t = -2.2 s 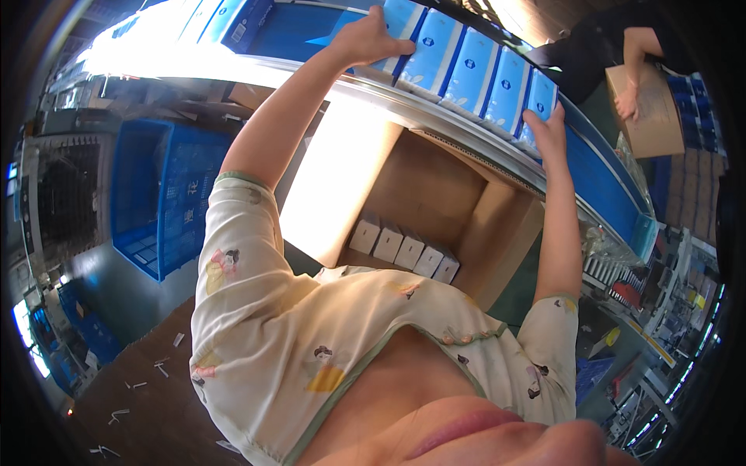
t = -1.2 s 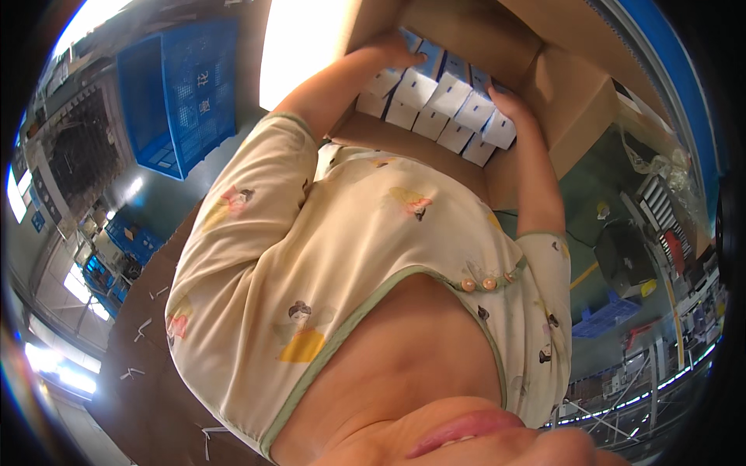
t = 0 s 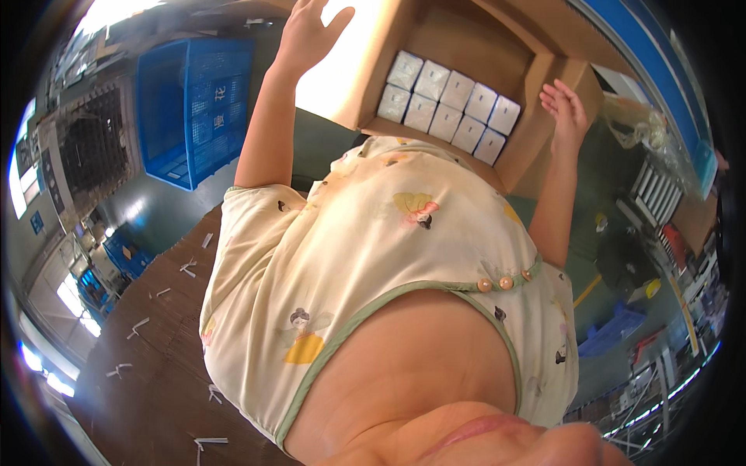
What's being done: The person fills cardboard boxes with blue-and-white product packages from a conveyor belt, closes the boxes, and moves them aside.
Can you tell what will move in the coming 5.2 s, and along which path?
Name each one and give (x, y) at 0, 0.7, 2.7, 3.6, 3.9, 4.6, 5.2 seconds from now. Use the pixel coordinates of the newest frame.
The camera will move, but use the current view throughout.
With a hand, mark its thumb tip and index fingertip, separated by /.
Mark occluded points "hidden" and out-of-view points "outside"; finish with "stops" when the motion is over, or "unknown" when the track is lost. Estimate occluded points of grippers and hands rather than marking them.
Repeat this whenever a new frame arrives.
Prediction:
row of blue-and-white tissue packs: hidden outside (466, 67) stops
row of blue-and-white tissue packs: hidden hidden hidden outside outside outside (482, 43)
left hand: (348, 12)/outside outside (448, 45)/(427, 28) outside outside unknown
right hand: (560, 92)/(554, 83) (565, 58)/(560, 47) (502, 69)/(517, 70) (521, 87)/(517, 77) (559, 45)/(556, 28) (650, 28)/(653, 25) (511, 70)/(536, 53)

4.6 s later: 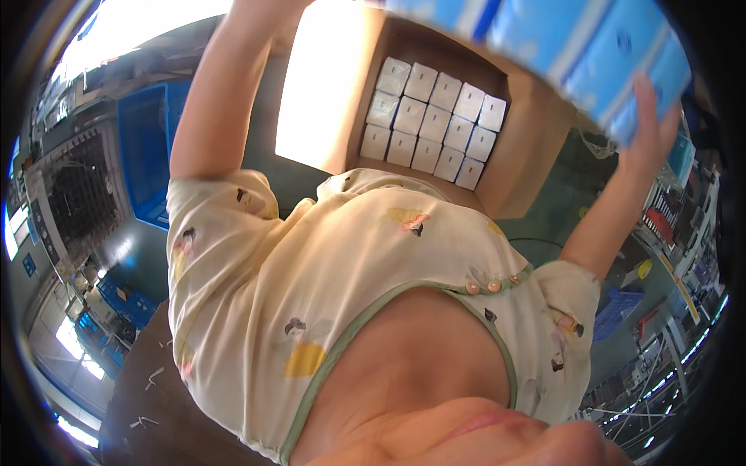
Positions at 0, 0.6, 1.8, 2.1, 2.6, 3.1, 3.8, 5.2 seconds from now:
row of blue-and-white tissue packs: (548, 29) (461, 76) (465, 66) stops
row of blue-and-white tissue packs: hidden hidden hidden outside (591, 34) (430, 176) (434, 164) (429, 171)
row of blue-and-white tissue packs: hidden hidden hidden hidden hidden hidden outside (440, 136)
right hand: (633, 73)/(636, 61) (488, 99)/(513, 80) (557, 139)/(560, 120) (590, 76)/(594, 57) (601, 27)/(611, 14) (477, 175)/(486, 171) (460, 158)/(463, 150) (484, 130)/(492, 135)

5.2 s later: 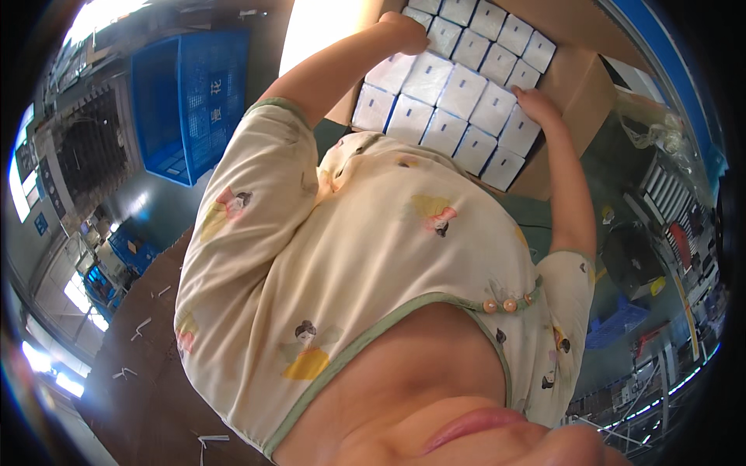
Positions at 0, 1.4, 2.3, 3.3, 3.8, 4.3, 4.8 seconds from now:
row of blue-and-white tissue packs: hidden outside outside (481, 50) stops
right hand: (511, 89)/(519, 97) (519, 74)/(520, 47) unknown

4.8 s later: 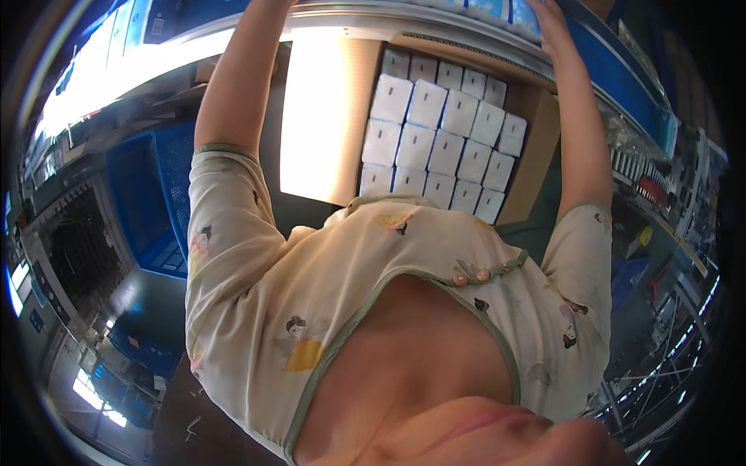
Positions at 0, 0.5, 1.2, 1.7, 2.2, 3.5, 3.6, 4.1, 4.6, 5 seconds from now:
row of blue-and-white tissue packs: (455, 6) (516, 137) (468, 93) (469, 76) (469, 76) hidden hidden hidden hidden hidden
brown cardboard box: (443, 130) (443, 130) (443, 130) (443, 130) (434, 126) (450, 133) (445, 126) (448, 137) (410, 116) (443, 140)
left hand: outside (435, 145)/(356, 60) (426, 107)/(441, 57) (405, 104)/(416, 77) (351, 201)/(320, 191) (413, 148)/(420, 106) (410, 159)/(410, 111) (414, 162)/(414, 113) (303, 129)/(289, 129) (420, 198)/(420, 156)
right hand: outside (574, 163)/(606, 142) (481, 110)/(480, 63) (516, 169)/(517, 156) (465, 230)/(474, 223) (457, 202)/(459, 178) (504, 175)/(511, 161) (525, 218)/(540, 217) unknown

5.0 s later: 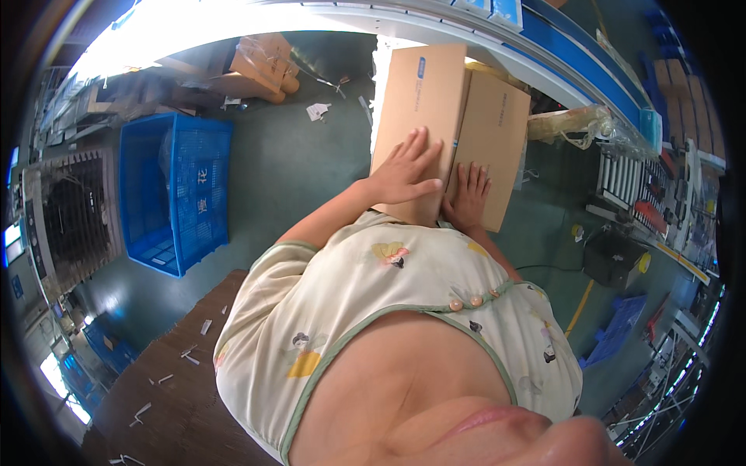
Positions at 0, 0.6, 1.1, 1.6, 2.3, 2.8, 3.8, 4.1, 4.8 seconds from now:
brown cardboard box: (449, 140) (456, 140) (482, 165) (521, 178) (473, 150) (577, 244) (659, 181) (669, 168) (673, 169)
left hand: (426, 180)/(428, 140) (398, 147)/(377, 125) (447, 207)/(448, 215) (465, 120)/(448, 124) (398, 76)/(385, 88) (561, 161)/(542, 162) (640, 139)/(629, 140) (641, 140)/(634, 133) (655, 158)/(649, 145)
right hand: (446, 192)/(463, 166) (445, 179)/(458, 160) (492, 187)/(496, 165) (513, 191)/(520, 171) (514, 190)/(500, 181) (573, 293)/(566, 281) (649, 193)/(643, 187) (661, 167)/(660, 159) (667, 170)/(670, 163)

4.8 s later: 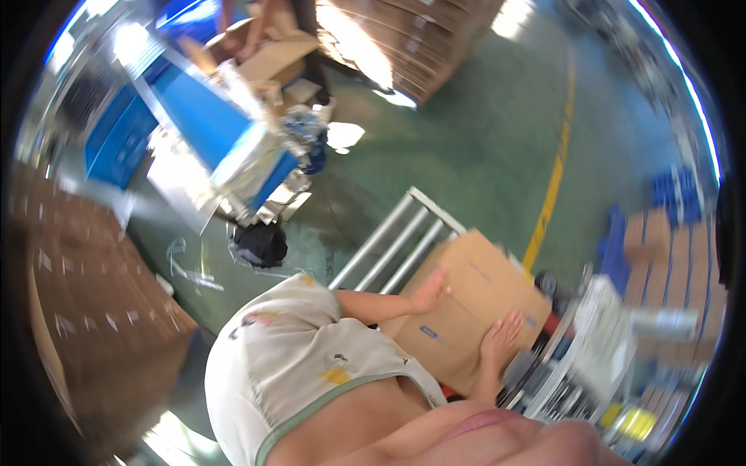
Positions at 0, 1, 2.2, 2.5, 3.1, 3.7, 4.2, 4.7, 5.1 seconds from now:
brown cardboard box with blue stripe: hidden (64, 392) hidden (28, 200) (92, 119) (79, 140) (89, 135) (78, 136) (82, 144)
left hand: (450, 290)/(444, 265) (76, 376)/(73, 381) unknown
right hand: (498, 322)/(516, 310) (198, 288)/(196, 275) unknown

